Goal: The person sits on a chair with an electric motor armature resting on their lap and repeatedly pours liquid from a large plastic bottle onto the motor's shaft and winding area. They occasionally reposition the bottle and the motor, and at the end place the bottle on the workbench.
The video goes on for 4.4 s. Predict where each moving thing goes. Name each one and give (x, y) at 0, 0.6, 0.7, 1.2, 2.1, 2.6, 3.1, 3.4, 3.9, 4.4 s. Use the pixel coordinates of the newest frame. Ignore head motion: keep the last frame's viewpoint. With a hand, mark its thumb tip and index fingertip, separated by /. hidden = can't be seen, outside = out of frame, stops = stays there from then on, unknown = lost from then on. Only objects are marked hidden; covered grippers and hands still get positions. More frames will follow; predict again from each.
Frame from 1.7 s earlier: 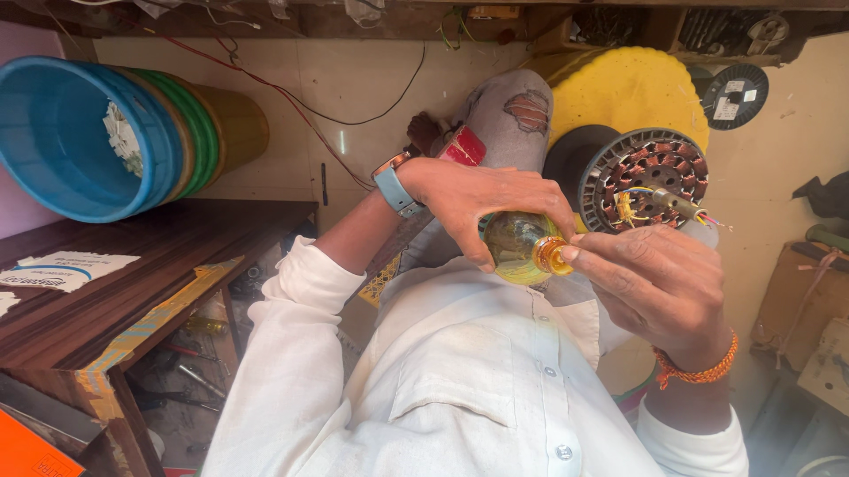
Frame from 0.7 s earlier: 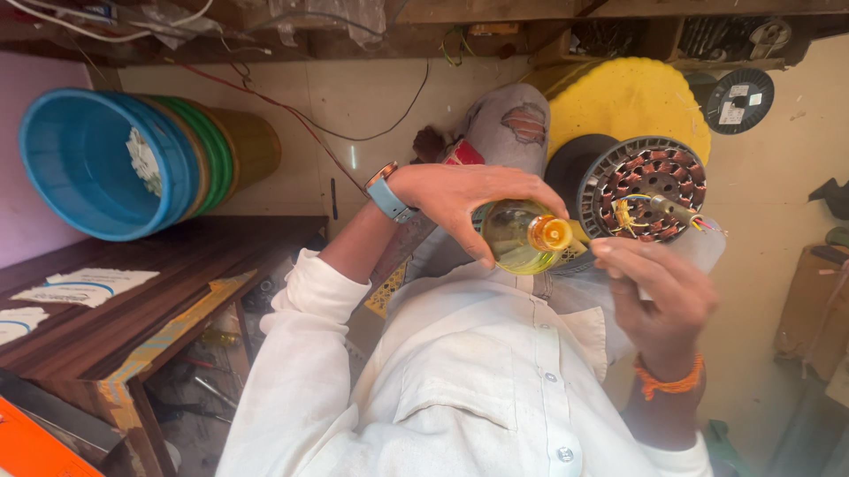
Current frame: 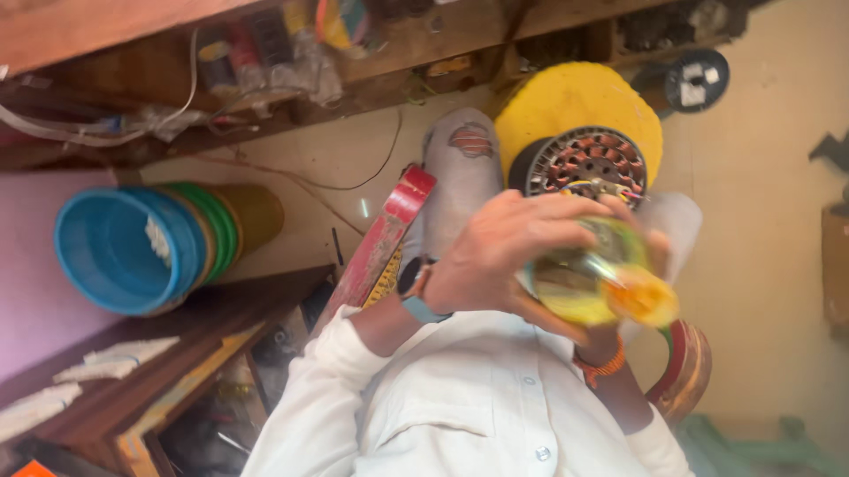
plastic bottle with blue label: (581, 274) (670, 293) (717, 291) outside hidden hidden hidden hidden hidden outside
motor armature with copper windings: (596, 170) (596, 170) (596, 170) (596, 170) (605, 179) (658, 268) (697, 306) (693, 261) (583, 174) (593, 169)
left hand: (581, 337)/(585, 239) (564, 274)/(570, 198) (543, 237)/(539, 186) (518, 241)/(518, 220) (612, 203)/(628, 175) (662, 258)/(676, 248) (652, 296)/(668, 274) (523, 190)/(519, 142) (469, 214)/(461, 182) (475, 196)/(475, 170)
right hand: (652, 249)/(615, 203) (637, 323)/(701, 251) (684, 319)/(756, 246) outside (781, 302)/(782, 295) (717, 294)/(646, 227) (768, 343)/(718, 245) (697, 284)/(744, 201) (548, 208)/(600, 123) (664, 45)/outside

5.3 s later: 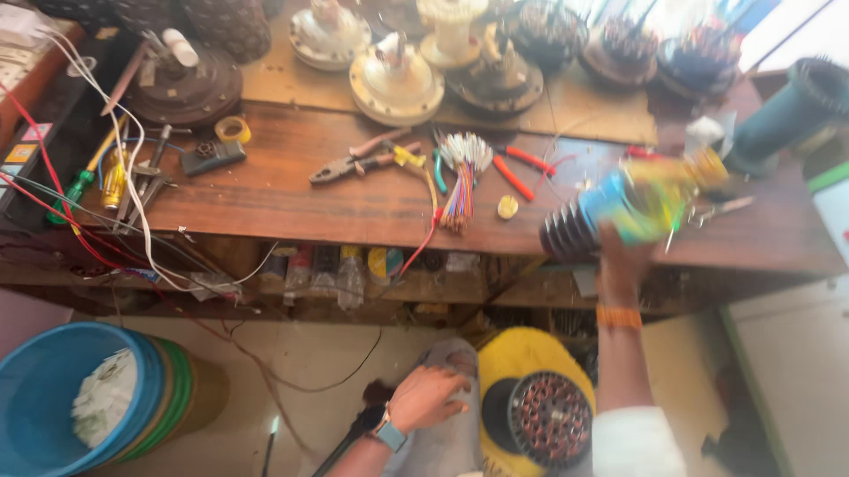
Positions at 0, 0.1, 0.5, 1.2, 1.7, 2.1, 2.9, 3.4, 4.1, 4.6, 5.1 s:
plastic bottle with blue label: (624, 208) (667, 267) (744, 439) (656, 442) (659, 467) (659, 476) outside outside (648, 423) (645, 416) (648, 411)
left hand: (467, 409)/(468, 389) (467, 408)/(469, 388) (459, 421)/(462, 400) (463, 425)/(463, 402) (463, 426)/(464, 402) (525, 376)/(521, 369) (507, 413)/(509, 421) (516, 388)/(513, 390) (450, 396)/(451, 379) stops
right hand: (602, 220)/(650, 187) (635, 277)/(684, 233) (692, 462)/(759, 429) outside/(664, 409) outside/(667, 432) outside/(673, 443) outside outside/(695, 447) (654, 460)/(640, 390) (652, 455)/(630, 382) (665, 452)/(632, 379)

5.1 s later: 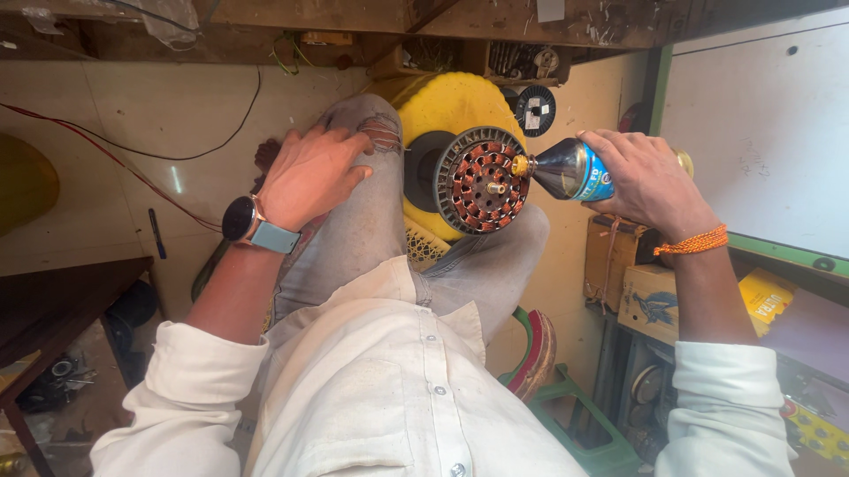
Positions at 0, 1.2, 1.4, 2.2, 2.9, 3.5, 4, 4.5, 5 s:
plastic bottle with blue label: (590, 170) (593, 164) (593, 164) (593, 162) (595, 159) (602, 180) (597, 199) (593, 220) (579, 241)
right hand: (593, 208)/(586, 135) (598, 198)/(583, 125) (597, 201)/(584, 129) (601, 200)/(579, 126) (604, 196)/(578, 122) (606, 218)/(584, 148) (599, 231)/(581, 166) (588, 253)/(581, 184) (572, 277)/(570, 204)

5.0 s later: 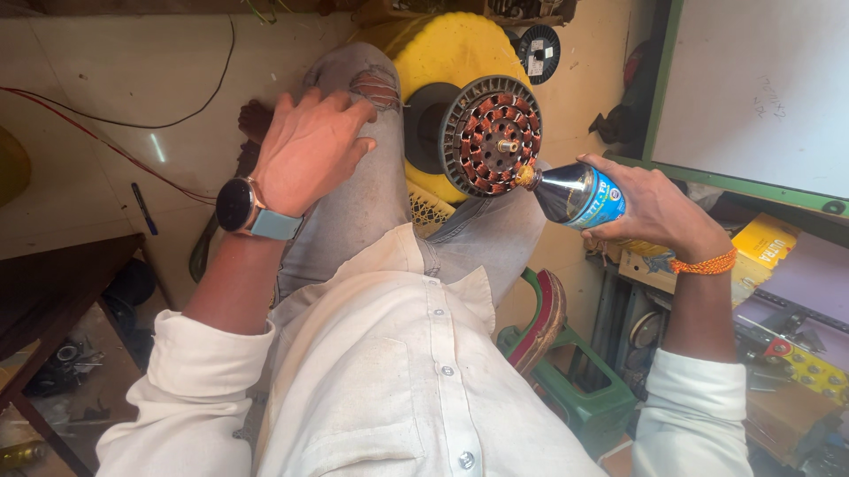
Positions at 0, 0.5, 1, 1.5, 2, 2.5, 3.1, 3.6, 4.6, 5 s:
plastic bottle with blue label: (596, 199) (580, 200) (574, 191) (598, 190) (607, 176) (616, 156) (615, 133) (617, 143) (584, 261) (609, 254)
motor armature with copper windings: (499, 140) (499, 140) (499, 140) (499, 140) (499, 140) (499, 140) (499, 140) (499, 140) (489, 140) (477, 129)
black plastic spool: (439, 131) (439, 131) (439, 131) (439, 131) (439, 131) (439, 131) (439, 131) (439, 131) (435, 124) (425, 119)
left hand: (367, 147)/(365, 120) (368, 145)/(364, 120) (370, 145)/(364, 120) (369, 146)/(366, 118) (371, 146)/(367, 118) (371, 145)/(366, 121) (373, 145)/(367, 120) (371, 146)/(367, 121) (521, 80)/(496, 78) (435, 141)/(421, 128)
right hand: (588, 237)/(586, 159) (574, 238)/(567, 161) (573, 229)/(564, 150) (595, 228)/(590, 150) (601, 217)/(598, 138) (609, 192)/(601, 121) (610, 173)/(602, 95) (614, 181)/(603, 105) (576, 300)/(609, 225) (608, 278)/(624, 233)

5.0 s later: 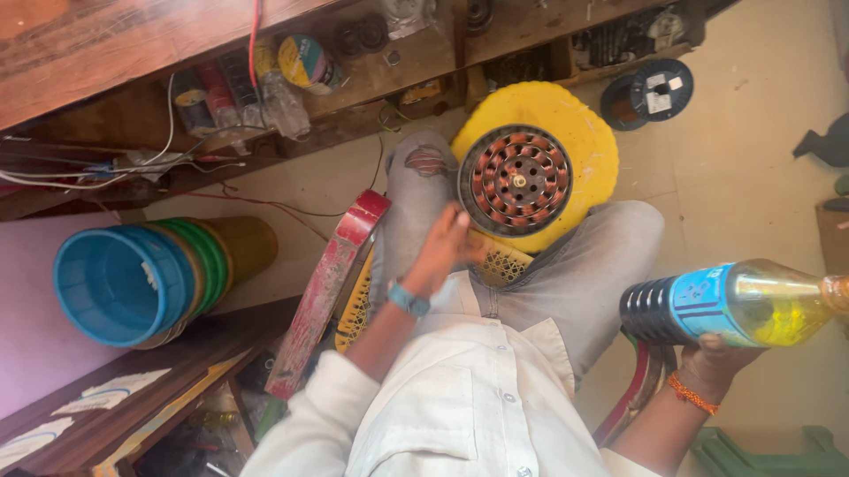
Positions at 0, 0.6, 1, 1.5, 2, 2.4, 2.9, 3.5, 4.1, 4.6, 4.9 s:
plastic bottle with blue label: (723, 305) (701, 291) (696, 249) (664, 183) (631, 150) (636, 145) (637, 145) (665, 162) (672, 188) (665, 206) (665, 213)
left hand: (469, 196)/(472, 188) (456, 145)/(468, 158) (490, 139)/(494, 150) (443, 208)/(444, 195) (390, 194)/(385, 176) (400, 202)/(394, 182) stops
right hand: (709, 335)/(759, 278) (678, 315)/(748, 263) (650, 274)/(734, 220) (656, 236)/(680, 134) (646, 203)/(613, 110) (648, 200)/(617, 108) (651, 196)/(616, 107) (672, 215)/(648, 122) (680, 235)/(657, 145) (676, 250)/(651, 160) (672, 256)/(649, 168)

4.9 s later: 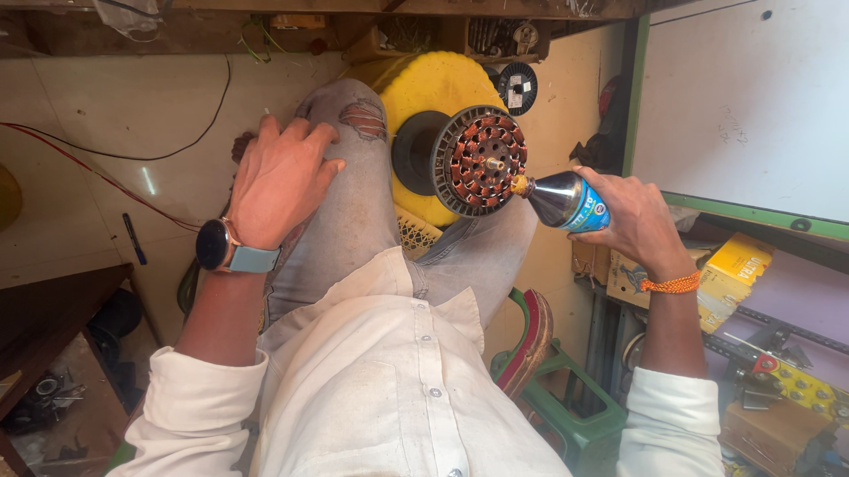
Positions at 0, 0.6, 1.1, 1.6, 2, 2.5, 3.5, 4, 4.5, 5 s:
plastic bottle with blue label: (581, 204) (592, 186) (597, 166) (594, 148) (589, 139) (565, 192) (587, 244) (553, 232) (544, 234) (542, 236)
left hand: (336, 166)/(328, 142) (337, 167)/(329, 143) (339, 168)/(332, 143) (340, 169)/(333, 143) (340, 169)/(334, 143) (338, 170)/(332, 145) (320, 139)/(312, 118) (319, 140)/(311, 118) (305, 125)/(296, 101) (428, 131)/(426, 112)
right hand: (577, 238)/(578, 166) (586, 221)/(585, 150) (587, 204)/(588, 130) (587, 187)/(581, 112) (584, 180)/(578, 101) (558, 233)/(576, 157) (571, 272)/(603, 228) (526, 250)/(572, 217) (515, 257)/(564, 213) (513, 263)/(559, 213)

